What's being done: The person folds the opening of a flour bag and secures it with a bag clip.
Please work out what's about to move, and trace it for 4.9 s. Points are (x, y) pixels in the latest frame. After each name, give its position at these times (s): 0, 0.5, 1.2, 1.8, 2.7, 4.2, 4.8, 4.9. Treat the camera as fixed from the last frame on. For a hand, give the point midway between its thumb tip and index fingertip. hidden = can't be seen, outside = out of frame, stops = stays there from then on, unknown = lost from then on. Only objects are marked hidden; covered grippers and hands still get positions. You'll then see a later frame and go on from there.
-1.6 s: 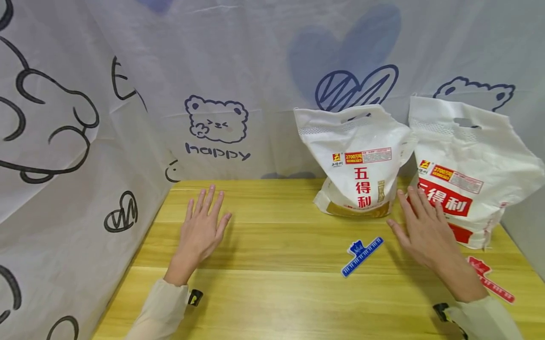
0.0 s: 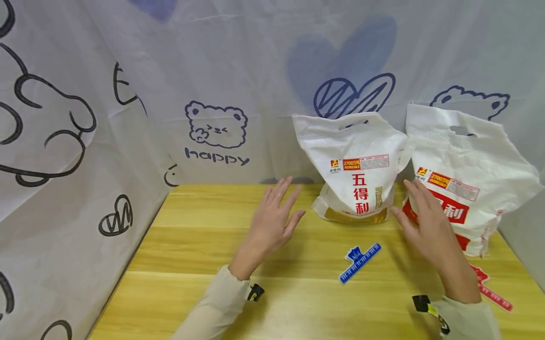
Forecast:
white flour bag with gold base: (355, 168) (355, 168) (355, 168) (353, 170) (352, 172) (327, 182) (313, 189) (309, 191)
left hand: (299, 197) (332, 198) (342, 203) (341, 202) (346, 203) (320, 211) (309, 220) (307, 222)
right hand: (389, 195) (375, 201) (366, 208) (365, 203) (365, 207) (341, 213) (329, 223) (327, 224)

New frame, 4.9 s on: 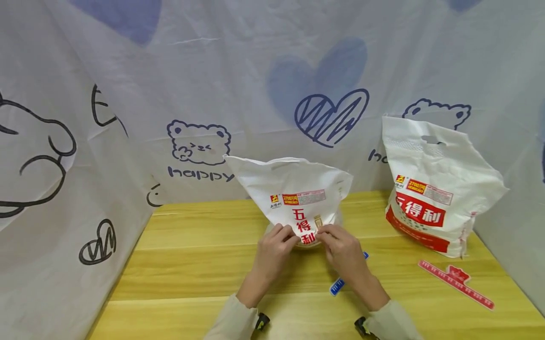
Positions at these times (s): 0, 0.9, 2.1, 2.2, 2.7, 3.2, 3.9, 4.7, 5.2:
left hand: (294, 234) (285, 238) (288, 205) (292, 196) (294, 153) (287, 159) (290, 165) (283, 164) (284, 164)
right hand: (314, 234) (307, 239) (331, 205) (335, 199) (333, 181) (332, 184) (332, 181) (319, 185) (321, 185)

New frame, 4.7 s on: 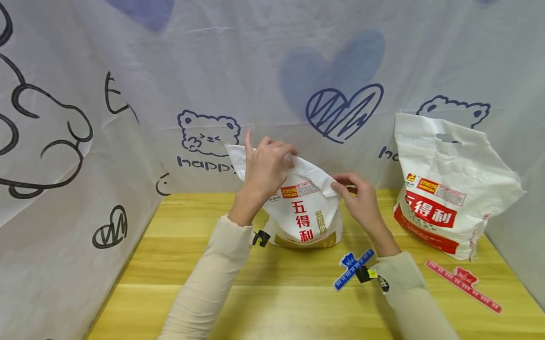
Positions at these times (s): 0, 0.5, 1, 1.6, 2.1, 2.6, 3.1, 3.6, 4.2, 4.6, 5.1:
red bag clip: (463, 283) (463, 283) (463, 283) (463, 283) (463, 283) (463, 283) (463, 283) (463, 283) (453, 276) stops
right hand: (328, 181) (329, 182) (332, 184) (337, 189) (355, 209) (382, 229) (412, 246) (437, 256) (445, 264) (447, 266) (448, 267)

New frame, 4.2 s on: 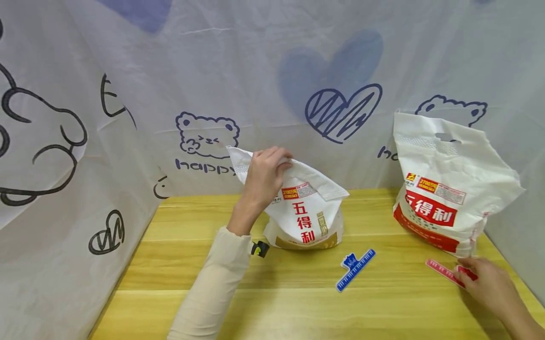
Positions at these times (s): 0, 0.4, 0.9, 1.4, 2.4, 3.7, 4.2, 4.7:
red bag clip: (456, 275) (456, 275) (456, 278) (456, 280) (453, 268) (435, 232) (419, 220) (407, 207)
right hand: (446, 262) (447, 264) (449, 266) (447, 262) (445, 256) (426, 223) (410, 209) (396, 198)

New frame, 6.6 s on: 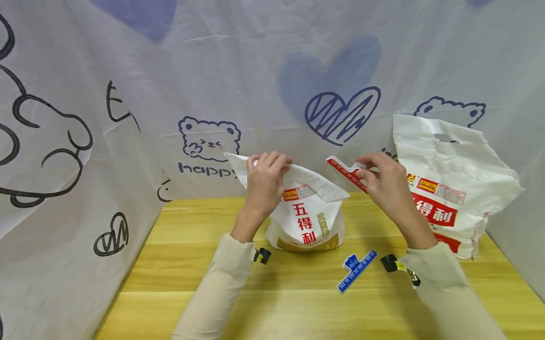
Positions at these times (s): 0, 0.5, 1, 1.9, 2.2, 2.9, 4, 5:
red bag clip: (353, 175) (340, 175) (335, 177) (323, 181) stops
left hand: (287, 165) (288, 166) (288, 165) (288, 164) (288, 164) (290, 162) (286, 167) (291, 220)
right hand: (353, 167) (344, 166) (339, 167) (325, 170) (322, 171) (319, 173) (327, 180) (325, 221)

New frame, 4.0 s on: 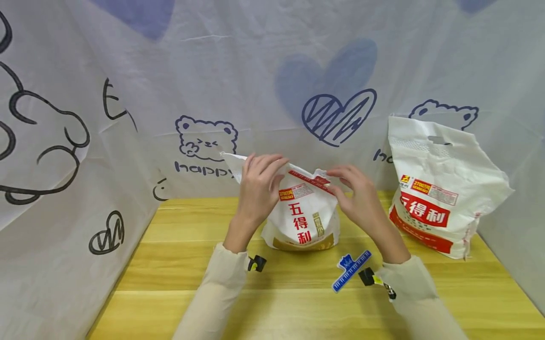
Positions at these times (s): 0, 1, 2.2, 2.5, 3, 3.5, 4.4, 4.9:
white flour bag with gold base: (295, 202) (294, 202) (292, 203) (292, 203) (285, 203) (254, 200) (207, 195) (195, 193)
red bag clip: (314, 181) (314, 181) (315, 183) (315, 183) (307, 183) (275, 179) (226, 175) (213, 173)
left hand: (283, 167) (287, 219) (288, 232) (288, 233) (281, 233) (255, 228) (211, 222) (199, 220)
right hand: (323, 181) (321, 221) (312, 228) (312, 228) (304, 226) (276, 220) (235, 214) (225, 213)

